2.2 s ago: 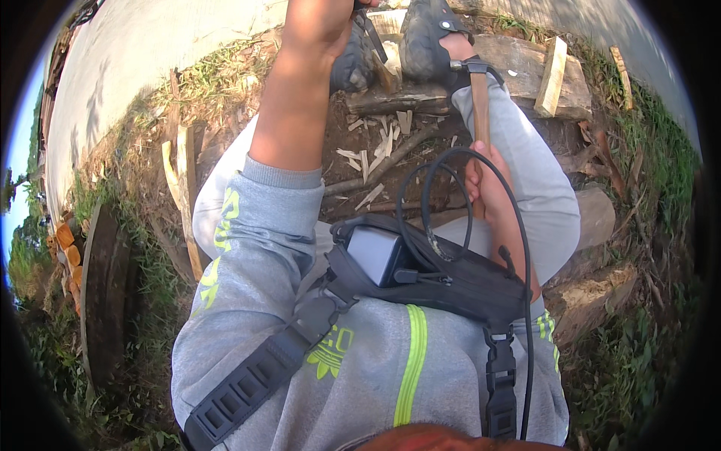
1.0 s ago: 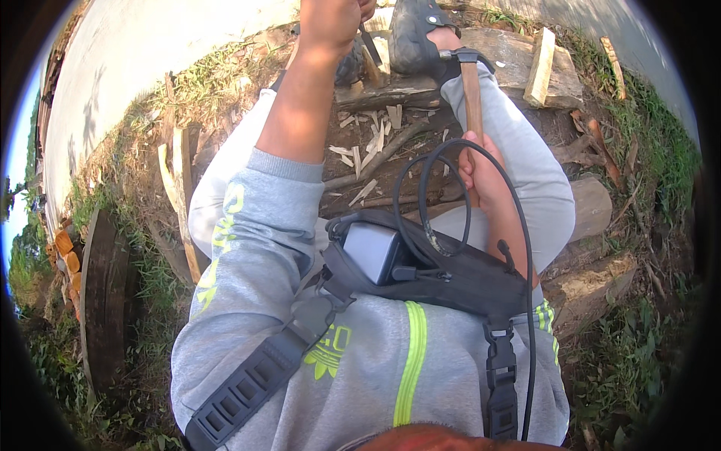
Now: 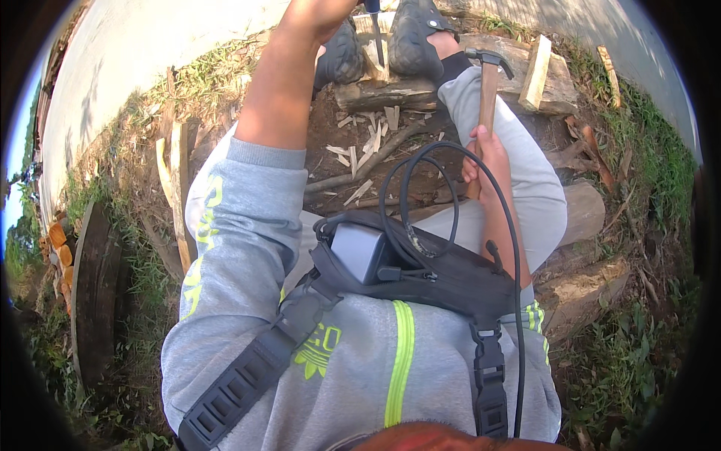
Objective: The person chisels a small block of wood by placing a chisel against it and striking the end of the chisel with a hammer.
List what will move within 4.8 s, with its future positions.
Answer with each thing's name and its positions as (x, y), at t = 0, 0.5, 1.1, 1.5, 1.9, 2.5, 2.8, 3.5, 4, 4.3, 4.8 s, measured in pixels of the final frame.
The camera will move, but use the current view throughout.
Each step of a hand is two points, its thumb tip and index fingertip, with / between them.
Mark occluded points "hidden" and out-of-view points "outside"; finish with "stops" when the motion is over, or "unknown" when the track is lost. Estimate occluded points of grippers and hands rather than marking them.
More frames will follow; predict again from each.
claw hammer with wooden handle: (488, 104) (492, 105) (491, 106) (489, 106) (484, 106) (481, 108) (482, 106) (481, 105) (490, 103) (472, 103) (495, 104)
chisel with blue handle: (374, 18) (370, 12) (380, 23) (373, 30) outside outside outside outside (381, 37) outside outside
left hand: outside outside outside outside outside/(395, 5) outside/(400, 2) outside/(400, 4) outside outside outside outside
right hand: (481, 127)/(471, 137) (486, 127)/(475, 136) (484, 127)/(474, 137) (484, 127)/(472, 137) (481, 128)/(470, 139) (477, 127)/(469, 137) (478, 128)/(470, 138) (478, 128)/(468, 138) (479, 132)/(470, 142) (467, 140)/(457, 147) (487, 138)/(478, 145)

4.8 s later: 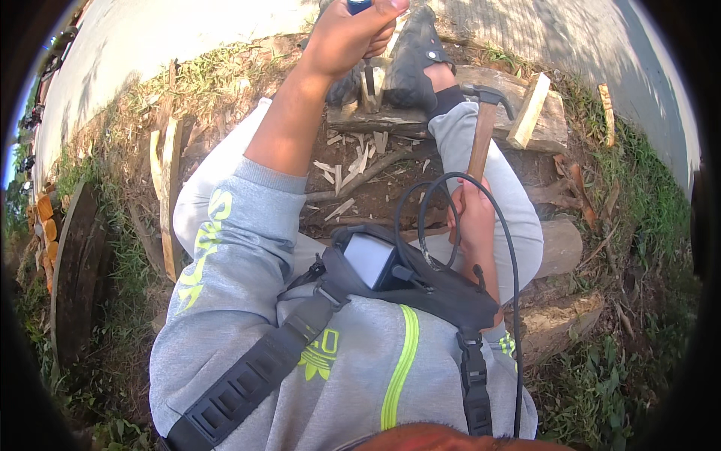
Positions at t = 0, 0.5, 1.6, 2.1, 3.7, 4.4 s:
claw hammer with wooden handle: (481, 143) (587, 17) (550, 44) (505, 58) (559, 47) (561, 57)
chisel with blue handle: (362, 17) outside (400, 15) (411, 29) (391, 39) (399, 40)
left hand: outside/(393, 28) (447, 16)/(422, 22) (419, 29)/(415, 38) (423, 42)/(415, 45) (407, 44)/(403, 46) (411, 46)/(410, 44)
right hand: (469, 176)/(459, 181) (582, 109)/(568, 121) (545, 123)/(542, 143) (529, 116)/(540, 132) (505, 139)/(526, 148) (497, 144)/(524, 155)

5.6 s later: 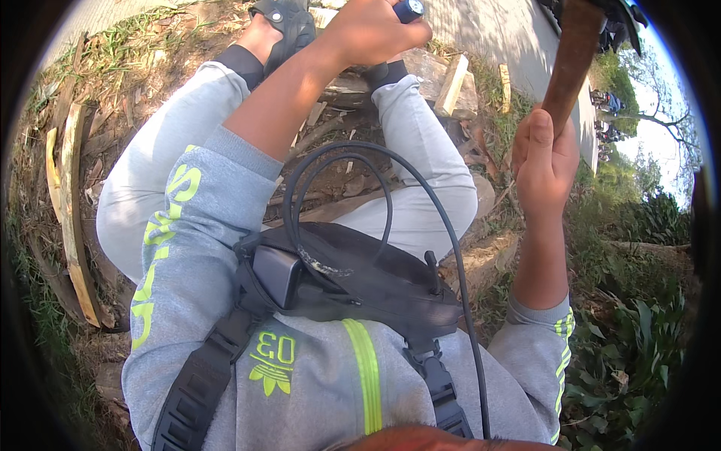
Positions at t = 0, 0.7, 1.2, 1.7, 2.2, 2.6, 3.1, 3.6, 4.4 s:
claw hammer with wooden handle: (569, 68) (543, 61) (476, 63) (561, 76) (481, 71) (484, 83) (509, 87) (520, 83) (508, 71)
chisel with blue handle: (407, 11) (395, 11) (400, 21) (399, 15) (395, 29) (390, 27) (370, 22) (371, 19) (359, 16)
left hand: (421, 25)/(409, 29) (417, 21)/(402, 25) (416, 29)/(407, 25) (420, 29)/(409, 30) (412, 37)/(396, 34) (413, 34)/(404, 36) (398, 25)/(383, 29) (395, 23)/(380, 30) (389, 19)/(382, 30)
right hand: (523, 111)/(512, 116) (515, 108)/(508, 113) (483, 107)/(492, 115) (523, 111)/(512, 112) (499, 119)/(498, 123) (496, 116)/(493, 120) (490, 110)/(487, 112) (498, 108)/(495, 102) (483, 99)/(488, 101)

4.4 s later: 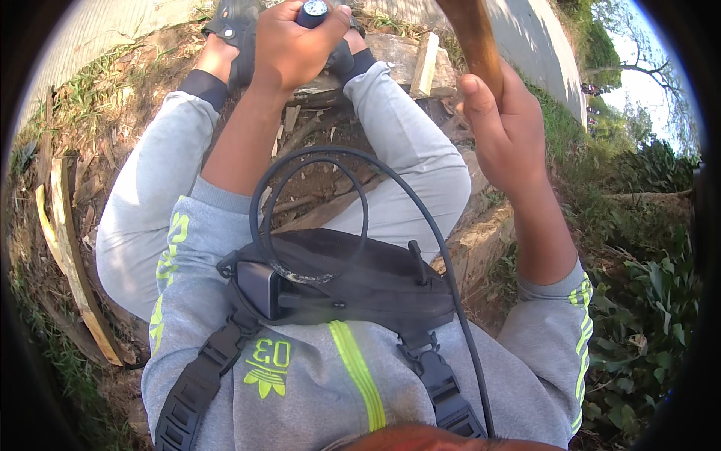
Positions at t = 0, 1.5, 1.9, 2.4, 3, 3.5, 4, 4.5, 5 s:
claw hammer with wooden handle: (478, 45) (451, 52) (426, 110) (408, 111) (493, 51) (491, 39) (500, 48) (483, 59) (399, 67)
chisel with blue handle: (311, 15) (330, 13) (317, 33) outside outside outside outside outside outside
left hand: (343, 12)/(338, 25) (360, 17)/(341, 30) outside outside/(356, 9) (391, 6)/(362, 8) (395, 9)/(372, 9) (395, 5)/(373, 12) (376, 0)/(361, 8) outside/(324, 1)
right hand: (455, 80)/(462, 80) (460, 99)/(462, 107) (422, 136)/(416, 152) (408, 137)/(403, 152) (481, 82)/(464, 86) (477, 66)/(464, 69) (472, 68)/(459, 69) (472, 69)/(457, 80) (405, 106)/(398, 112)

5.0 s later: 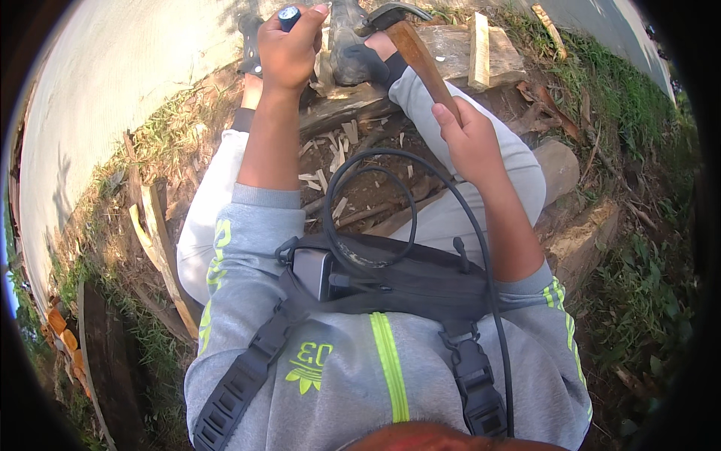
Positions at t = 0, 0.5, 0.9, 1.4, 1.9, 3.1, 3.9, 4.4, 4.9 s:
claw hammer with wooden handle: (422, 65) (391, 90) (360, 71) (371, 60) (373, 44) outside outside outside outside
chisel with blue handle: (290, 20) (290, 25) (284, 29) (293, 31) (283, 38) (313, 18) (306, 20) stops
left hand: (317, 10)/(309, 29) (316, 13)/(316, 34) (307, 19)/(311, 35) (310, 21)/(314, 31) (301, 21)/(306, 35) (337, 7)/(340, 22) (328, 12)/(330, 22) (329, 16)/(329, 23) (326, 10)/(332, 21)
right hand: (435, 107)/(438, 113) (408, 119)/(422, 131) (383, 94)/(403, 95) (396, 88)/(414, 89) (395, 75)/(417, 77) (439, 23)/(454, 24) (423, 30)/(454, 40) (430, 30)/(457, 33) (440, 21)/(460, 30)

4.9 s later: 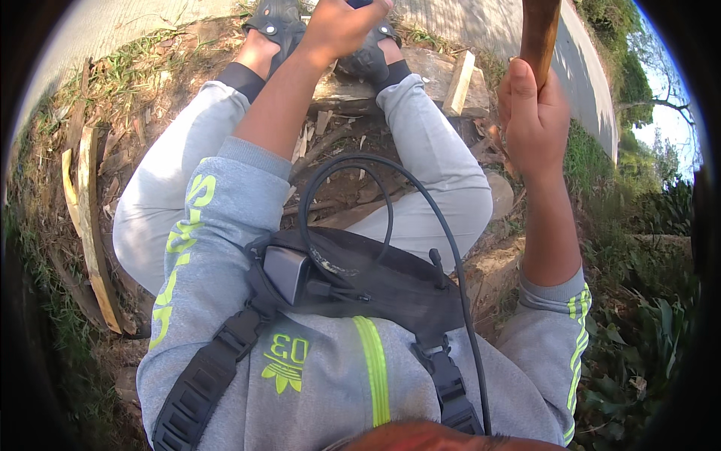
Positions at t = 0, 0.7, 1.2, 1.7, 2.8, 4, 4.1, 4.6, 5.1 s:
claw hammer with wooden handle: (539, 36) (531, 62) (497, 43) (571, 53) (494, 32) (472, 91) stops
chisel with blue handle: (358, 3) (331, 0) (345, 2) (348, 40) outside (318, 91) (328, 108) (332, 59) (354, 27)
left hand: (384, 5)/(378, 16) outside/(344, 13) outside/(365, 19) outside outside/(377, 15) (326, 99)/(312, 99) (336, 115)/(321, 114) (357, 21)/(340, 42) outside/(357, 13)
right hand: (499, 67)/(496, 76) (518, 72)/(498, 87) (488, 58)/(485, 77) (567, 64)/(547, 95) (491, 65)/(493, 80) (464, 110)/(452, 120) stops

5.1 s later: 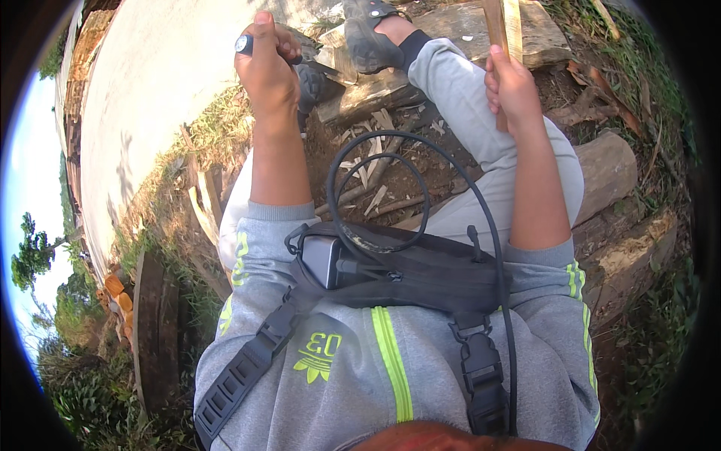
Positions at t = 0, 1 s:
left hand: (257, 18)/(274, 46) (296, 21)/(309, 54)

